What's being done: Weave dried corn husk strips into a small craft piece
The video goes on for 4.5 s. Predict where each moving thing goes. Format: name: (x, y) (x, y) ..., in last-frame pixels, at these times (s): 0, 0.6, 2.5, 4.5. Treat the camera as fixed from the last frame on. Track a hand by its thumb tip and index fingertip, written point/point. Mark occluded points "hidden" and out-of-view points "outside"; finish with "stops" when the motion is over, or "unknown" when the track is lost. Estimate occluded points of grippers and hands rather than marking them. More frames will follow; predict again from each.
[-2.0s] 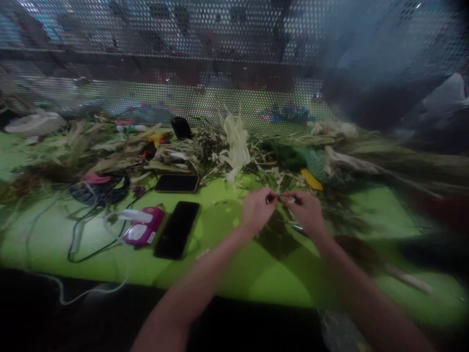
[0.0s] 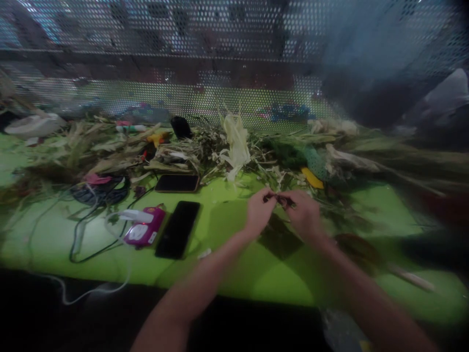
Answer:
small woven corn husk piece: (277, 198) (281, 198) (274, 238) (274, 238)
yellow-handled scissors: (302, 228) (302, 228) (334, 243) (330, 245)
thin corn husk strip: hidden hidden (280, 191) (283, 204)
left hand: (276, 199)/(278, 201) (280, 195)/(281, 196) (272, 188)/(272, 190) (284, 194)/(282, 195)
right hand: (283, 200)/(278, 197) (285, 196)/(282, 195) (335, 247)/(327, 230) (340, 228)/(330, 220)

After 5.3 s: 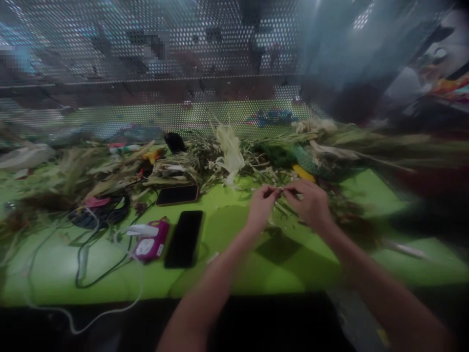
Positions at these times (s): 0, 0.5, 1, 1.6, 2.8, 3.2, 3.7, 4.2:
small woven corn husk piece: (273, 232) (273, 232) (277, 216) (281, 198) (284, 196) (285, 196) (285, 198) (289, 198)
thin corn husk strip: (282, 196) (283, 195) (290, 188) (294, 191) hidden hidden hidden hidden
right hand: (287, 190)/(283, 191) (288, 190)/(286, 192) (298, 184)/(298, 186) (299, 188)/(298, 190) (289, 194)/(285, 196) (290, 194)/(289, 195) (286, 197)/(284, 189) (289, 192)/(289, 196)

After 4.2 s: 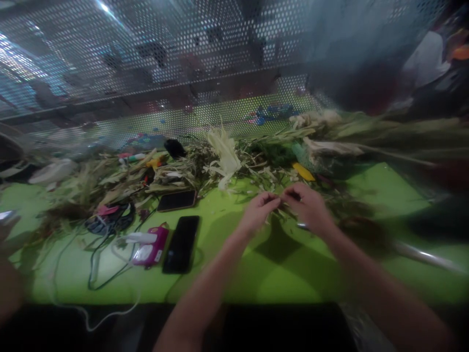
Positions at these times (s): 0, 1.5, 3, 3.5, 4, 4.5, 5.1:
small woven corn husk piece: (281, 202) (275, 201) (252, 190) (255, 191) (262, 196) (277, 204) (279, 205)
left hand: (281, 201)/(281, 202) (275, 200)/(274, 200) (248, 184)/(245, 184) (252, 185)/(250, 186) (262, 189)/(262, 189) (275, 199)/(275, 200) (280, 202)/(278, 203)
right hand: (283, 196)/(284, 199) (280, 199)/(276, 188) (304, 205)/(303, 204) (298, 194)/(294, 187) (287, 195)/(284, 194) (287, 193)/(283, 188) (287, 195)/(286, 194)

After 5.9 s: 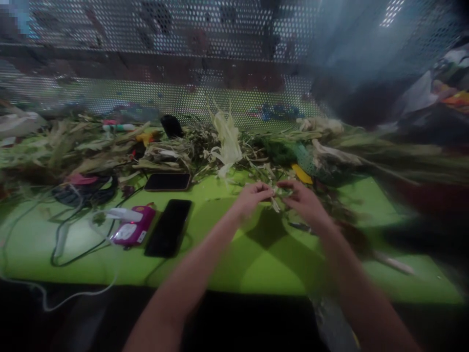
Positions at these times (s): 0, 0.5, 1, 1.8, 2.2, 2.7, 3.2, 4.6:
left hand: (274, 193)/(273, 194) (274, 199)/(275, 201) (276, 197)/(275, 200) (268, 202)/(273, 203) (279, 202)/(276, 202) (267, 201)/(270, 200) (274, 196)/(272, 197) (266, 198)/(268, 198)
right hand: (284, 199)/(279, 185) (276, 197)/(276, 194) (276, 195)/(275, 192) (279, 201)/(275, 202) (282, 196)/(281, 197) (278, 201)/(275, 203) (281, 197)/(281, 198) (277, 201)/(273, 202)

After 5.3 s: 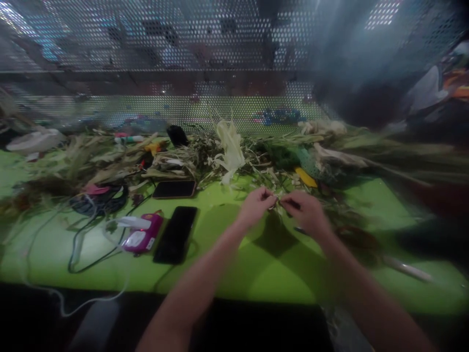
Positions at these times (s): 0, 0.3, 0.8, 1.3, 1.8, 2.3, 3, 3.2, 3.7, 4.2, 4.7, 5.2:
left hand: (277, 198)/(273, 200) (274, 202)/(273, 203) (282, 204)/(277, 204) (274, 200)/(273, 201) (278, 205)/(280, 202) (272, 194)/(273, 189) (277, 195)/(278, 195) (273, 192)/(272, 195) (277, 200)/(275, 202) (279, 198)/(277, 197) stops

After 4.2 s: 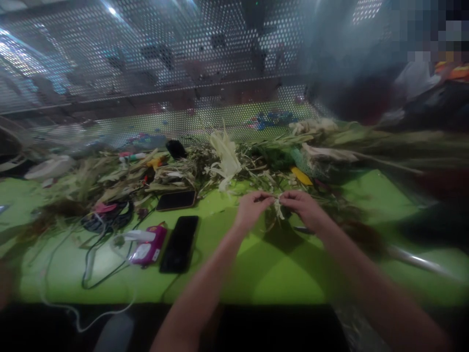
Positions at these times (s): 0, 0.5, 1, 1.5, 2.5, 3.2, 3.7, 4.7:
small woven corn husk piece: (278, 205) (276, 205) (276, 208) (274, 215) (272, 215) (274, 216) (277, 217) (272, 214)
left hand: (275, 200)/(274, 198) (274, 199)/(272, 199) (276, 200)/(274, 200) (273, 204)/(270, 202) (276, 203)/(271, 202) (274, 208)/(270, 203) (273, 209)/(270, 204) (270, 207)/(271, 202)

